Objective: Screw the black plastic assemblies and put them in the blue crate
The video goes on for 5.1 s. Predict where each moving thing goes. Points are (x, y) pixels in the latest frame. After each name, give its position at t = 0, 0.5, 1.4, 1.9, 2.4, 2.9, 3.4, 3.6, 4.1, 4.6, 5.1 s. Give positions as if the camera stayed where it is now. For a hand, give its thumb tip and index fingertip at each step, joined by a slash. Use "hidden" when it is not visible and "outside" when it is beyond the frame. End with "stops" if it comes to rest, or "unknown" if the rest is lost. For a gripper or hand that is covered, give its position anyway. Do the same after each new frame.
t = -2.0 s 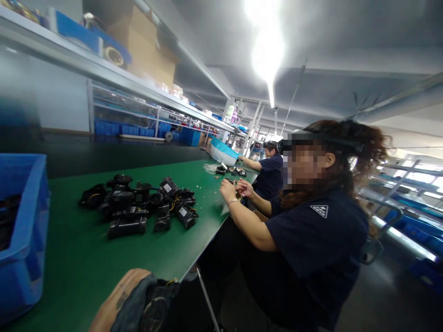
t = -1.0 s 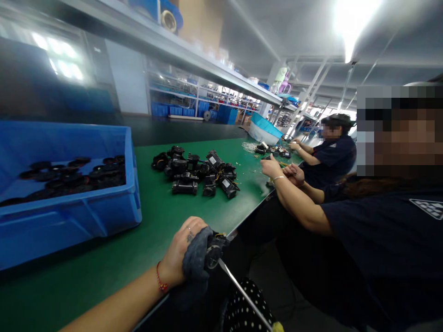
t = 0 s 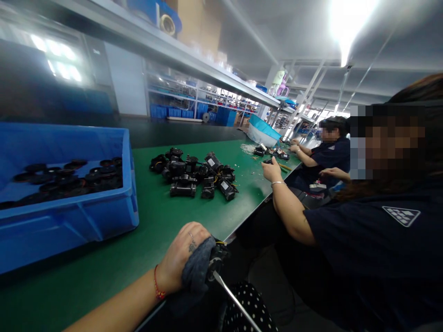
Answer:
yellow and black screwdriver: (255, 326) (246, 321) (280, 327) (284, 319) (272, 275) (271, 285) (267, 256) (270, 281) (268, 259) (176, 229) (106, 173)
dark grey cloth: (197, 270) (202, 281) (205, 282) (208, 283) (194, 265) (198, 269) (194, 267) (195, 269) (193, 267) outside outside
black plastic assembly: (217, 260) (220, 263) (222, 266) (223, 266) (212, 243) (213, 249) (209, 240) (210, 246) (208, 239) (60, 206) (21, 170)
left hand: (211, 247)/(211, 248) (214, 252)/(213, 255) (219, 253)/(211, 259) (216, 254)/(211, 259) (203, 241)/(202, 246) (205, 243)/(203, 248) (203, 235)/(199, 241) (204, 239)/(201, 244) (204, 233)/(198, 239) (37, 206)/(39, 198) outside
right hand: (264, 159)/(267, 166) (269, 160)/(270, 168) (204, 154)/(190, 166) (259, 264)/(246, 250) (314, 316)/(281, 287) (297, 315)/(277, 282) (299, 276)/(283, 258) (287, 282)/(297, 312) (300, 259)/(287, 255) (208, 211)/(215, 245) (132, 163)/(145, 186)

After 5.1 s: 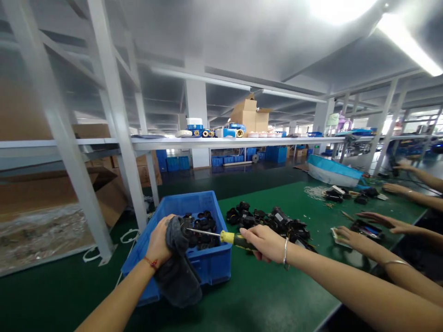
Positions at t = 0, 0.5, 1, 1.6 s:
yellow and black screwdriver: (225, 237) (227, 234) (227, 249) (225, 229)
right hand: (238, 231)/(244, 247) (248, 240)/(243, 232) (237, 255)/(236, 242) (236, 244)/(235, 234)

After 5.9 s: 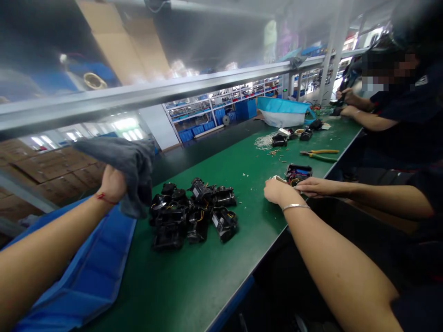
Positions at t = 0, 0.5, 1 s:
right hand: (276, 179)/(267, 198) (261, 188)/(271, 194) (280, 176)/(277, 193)

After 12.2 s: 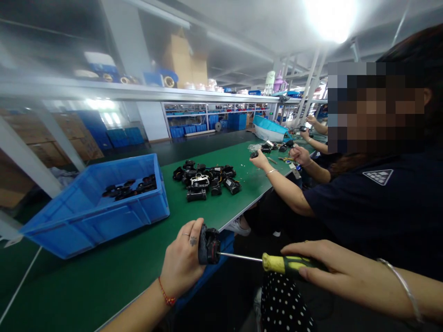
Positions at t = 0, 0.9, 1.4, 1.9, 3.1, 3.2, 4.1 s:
yellow and black screwdriver: (268, 263) (261, 254) (258, 250) (257, 260) (173, 174) (166, 173) (170, 176)
dark grey cloth: (202, 246) (199, 246) (196, 243) (194, 244) (127, 215) stops
black plastic assembly: (212, 246) (208, 245) (205, 243) (204, 244) (131, 177) stops
left hand: (199, 247)/(203, 221) (196, 244)/(199, 220) (189, 244)/(197, 220) (191, 243)/(196, 221) (119, 179)/(115, 162) stops
right hand: (295, 268)/(279, 252) (287, 270)/(279, 249) (287, 257)/(277, 246) (286, 258)/(285, 272) (185, 183)/(182, 175) (178, 182)/(176, 173) (181, 182)/(179, 176)

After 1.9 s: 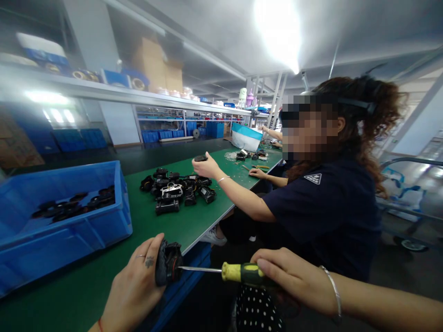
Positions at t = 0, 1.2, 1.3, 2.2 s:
yellow and black screwdriver: (228, 272) (139, 184) (129, 183) (134, 188)
dark grey cloth: (161, 266) (69, 240) stops
black plastic assembly: (172, 263) (80, 191) (83, 190) (84, 191)
left hand: (156, 264)/(163, 238) (61, 194)/(56, 173) stops
right hand: (254, 266)/(255, 280) (153, 194)/(150, 185) (144, 194)/(143, 184) (147, 194)/(145, 187)

